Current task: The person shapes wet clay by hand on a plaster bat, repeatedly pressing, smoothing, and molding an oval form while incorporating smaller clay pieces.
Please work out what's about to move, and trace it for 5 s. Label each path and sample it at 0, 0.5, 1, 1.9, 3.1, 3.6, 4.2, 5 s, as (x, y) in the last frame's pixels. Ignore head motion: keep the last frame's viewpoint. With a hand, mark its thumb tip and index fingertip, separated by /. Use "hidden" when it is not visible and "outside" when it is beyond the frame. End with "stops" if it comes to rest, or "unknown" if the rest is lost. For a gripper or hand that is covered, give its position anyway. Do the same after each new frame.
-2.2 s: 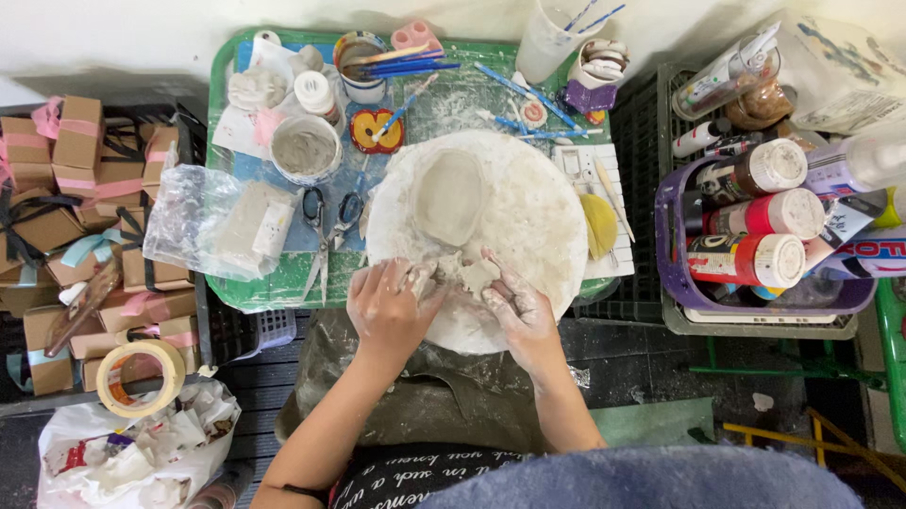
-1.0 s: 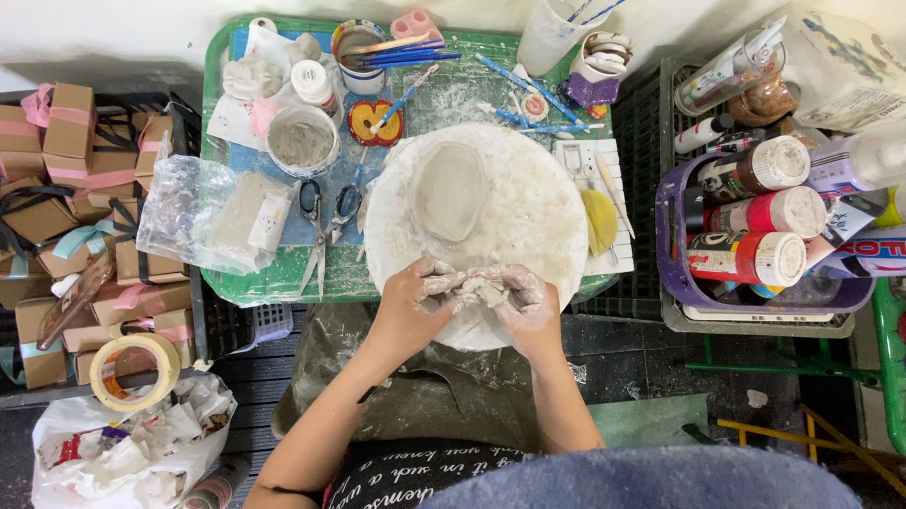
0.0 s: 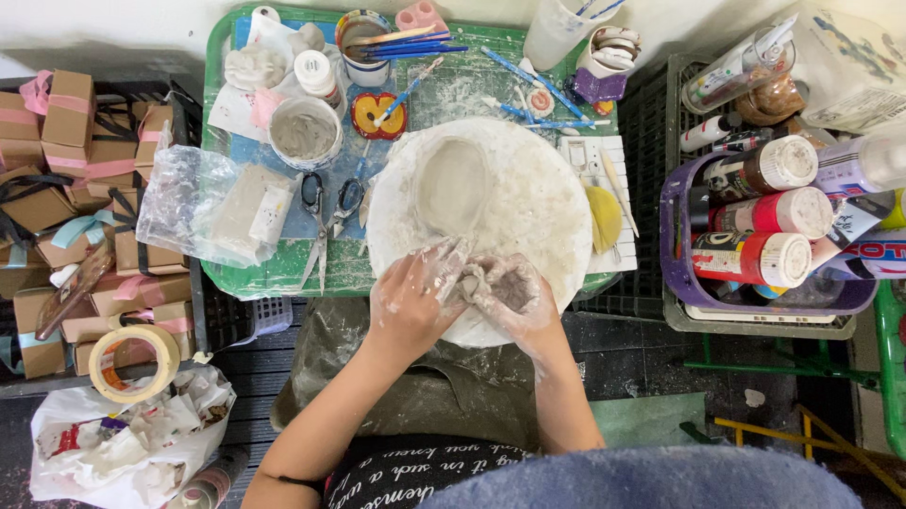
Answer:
small lump of wet clay: (471, 281) (488, 281) (467, 281) (471, 281) (461, 293) (463, 279) (450, 273) (457, 247)
left hand: (469, 293)/(457, 252) (467, 293)/(440, 255) (453, 300)/(452, 267) (444, 302)/(459, 259) (454, 311)/(454, 282) (458, 295)/(455, 269) (434, 297)/(438, 256) (416, 239)/(418, 209)
right hand: (477, 295)/(491, 282) (488, 298)/(502, 278) (475, 300)/(479, 267) (488, 273)/(485, 255) (482, 308)/(482, 278) (484, 286)/(493, 260) (463, 247)/(459, 207) (462, 249)/(454, 212)

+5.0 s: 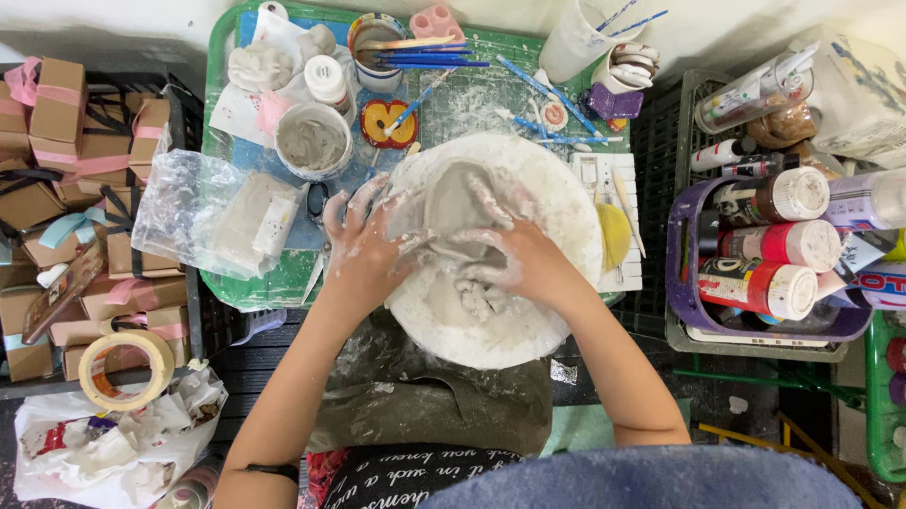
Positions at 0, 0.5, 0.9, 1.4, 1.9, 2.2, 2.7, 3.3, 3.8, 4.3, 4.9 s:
oval clay dish: (460, 211) (468, 200) (478, 192) (500, 204) (504, 207) (498, 205) (496, 214) (496, 214) (496, 214) (465, 223) (447, 275)
left hand: (421, 264)/(425, 233) (430, 258)/(436, 235) (444, 258)/(440, 232) (431, 242)/(419, 217) (430, 233)/(428, 195) (425, 238)/(424, 193) (423, 235)/(426, 182) (430, 264)/(418, 222) (427, 287)/(419, 259) (412, 259)/(421, 224) (424, 315)/(405, 208)
right hand: (468, 276)/(461, 237) (497, 257)/(477, 222) (500, 243)/(486, 222) (490, 254)/(485, 212) (488, 262)/(496, 197) (463, 250)/(472, 185) (539, 221)/(553, 177) (544, 219)/(534, 179) (509, 285)/(499, 254) (501, 250)/(501, 209) (506, 274)/(484, 232)

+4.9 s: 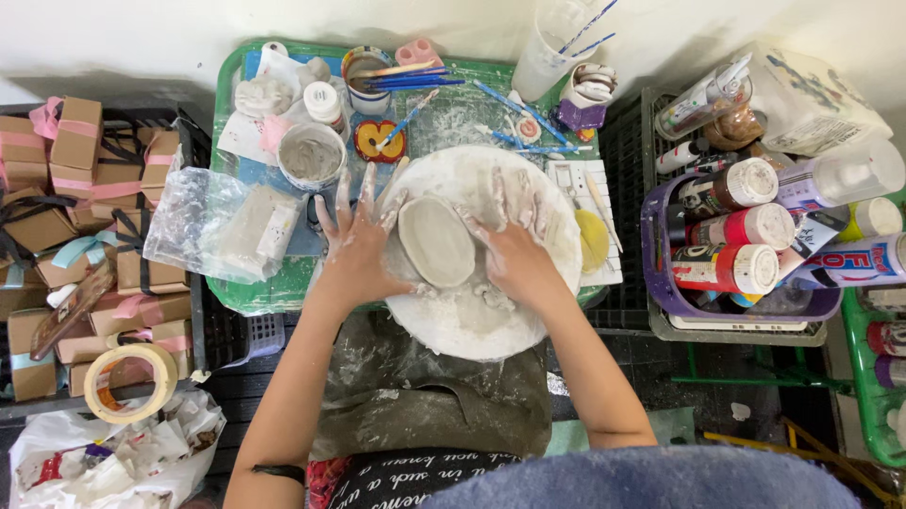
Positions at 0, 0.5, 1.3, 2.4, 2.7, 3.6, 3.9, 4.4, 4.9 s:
oval clay dish: (436, 242) (431, 244) (427, 248) (461, 266) (458, 263) (462, 264) stops
left hand: (418, 294)/(398, 196) (420, 295)/(389, 210) (430, 298)/(378, 218) (479, 277)/(494, 240) (475, 261)/(477, 237) (472, 257)/(482, 228) (484, 267)/(486, 236) (486, 268)/(496, 225) (484, 269)/(483, 245)
right hand: (491, 257)/(469, 220) (481, 247)/(464, 222) (452, 239)/(470, 237) (523, 287)/(513, 250) (519, 298)/(506, 269) (513, 299)/(508, 281) (524, 264)/(526, 250) (508, 274)/(516, 264) (527, 277)/(526, 261)

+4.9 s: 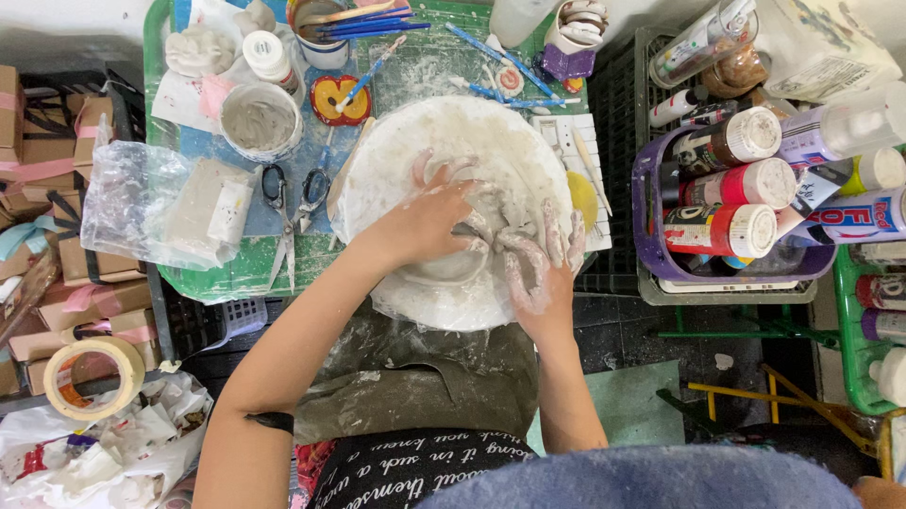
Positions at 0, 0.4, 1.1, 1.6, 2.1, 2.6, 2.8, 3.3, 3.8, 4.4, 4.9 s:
oval clay dish: (442, 246) (441, 246) (432, 244) (421, 234) (407, 204) (406, 205) (407, 205) (406, 211) (405, 200) stops
small lump of wet clay: (517, 221) (517, 221) (517, 221) (490, 264) (470, 268) (472, 266) (478, 257) (484, 246) (466, 257) (459, 265) (432, 273)
left hand: (462, 249)/(460, 222) (445, 238)/(457, 201) (428, 250)/(442, 210) (449, 286)/(418, 249) (432, 260)/(400, 210) (412, 268)/(399, 192) (410, 266)/(403, 194) (392, 265)/(375, 194) (444, 291)/(445, 267) (446, 299)/(452, 277) (444, 303)/(422, 245)
right hand: (507, 259)/(505, 241) (501, 271)/(493, 245) (489, 280)/(481, 244) (482, 267)/(481, 233) (469, 267)/(470, 239) (464, 281)/(471, 244) (470, 265)/(473, 244) (484, 267)/(470, 254) (466, 288)/(473, 271) (474, 290)/(465, 268) (458, 286)/(454, 271)

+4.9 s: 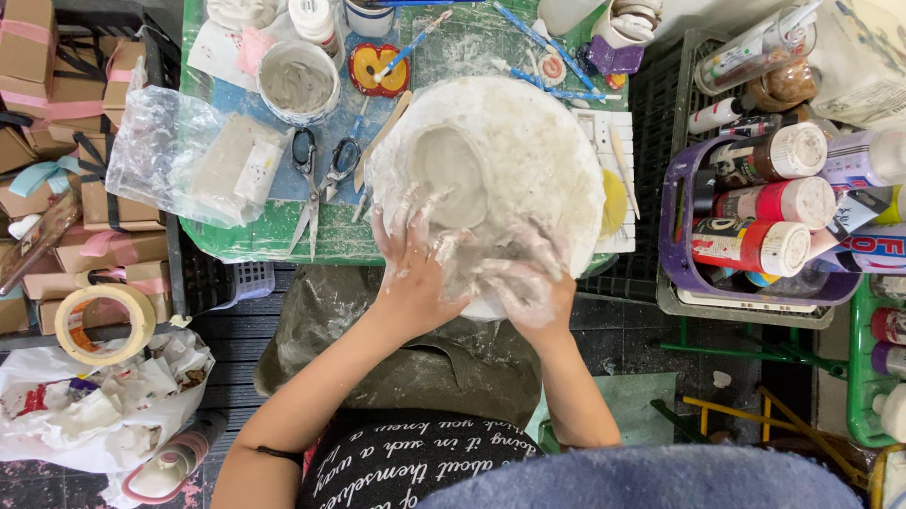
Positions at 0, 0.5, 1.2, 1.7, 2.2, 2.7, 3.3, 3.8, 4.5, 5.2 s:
small lump of wet clay: (474, 260) (467, 261) (511, 249) (525, 246) (528, 252) (511, 252) (512, 248) (524, 247) (524, 249) (583, 247)
left hand: (472, 293)/(460, 232) (466, 275)/(445, 218) (495, 264)/(502, 245) (490, 260)/(494, 251) (497, 256)/(524, 233) (474, 275)/(487, 256) (479, 273)/(477, 247) (495, 255)/(509, 231) (485, 256)/(492, 242) (494, 277)/(484, 241)
right hand: (489, 277)/(487, 262) (492, 289)/(481, 281) (523, 272)/(531, 256) (531, 268)/(568, 227) (527, 272)/(540, 241) (515, 265)/(522, 246) (512, 259)/(530, 242) (538, 255)/(533, 243) (537, 264)/(537, 243) (576, 260)/(585, 238)

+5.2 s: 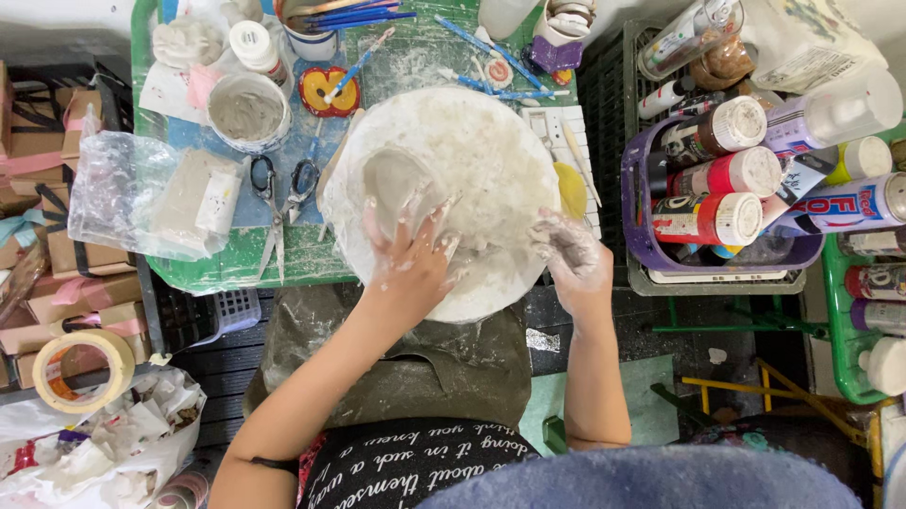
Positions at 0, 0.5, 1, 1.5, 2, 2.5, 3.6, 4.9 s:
small lump of wet clay: (546, 235) (521, 246) (470, 270) (473, 244) (464, 260) (457, 259) (500, 205) (507, 210)
left hand: (460, 273)/(446, 239) (404, 289)/(400, 280) (387, 271)/(377, 261) (457, 264)/(459, 252) (424, 298)/(423, 260) (417, 295)/(403, 246) (417, 292)/(396, 242) (481, 233)/(478, 223)
right hand: (540, 248)/(545, 225) (531, 253)/(529, 239) (485, 273)/(485, 271) (484, 267)/(484, 230) (467, 275)/(475, 264) (449, 275)/(453, 247) (514, 223)/(510, 198) (515, 223)/(524, 201)

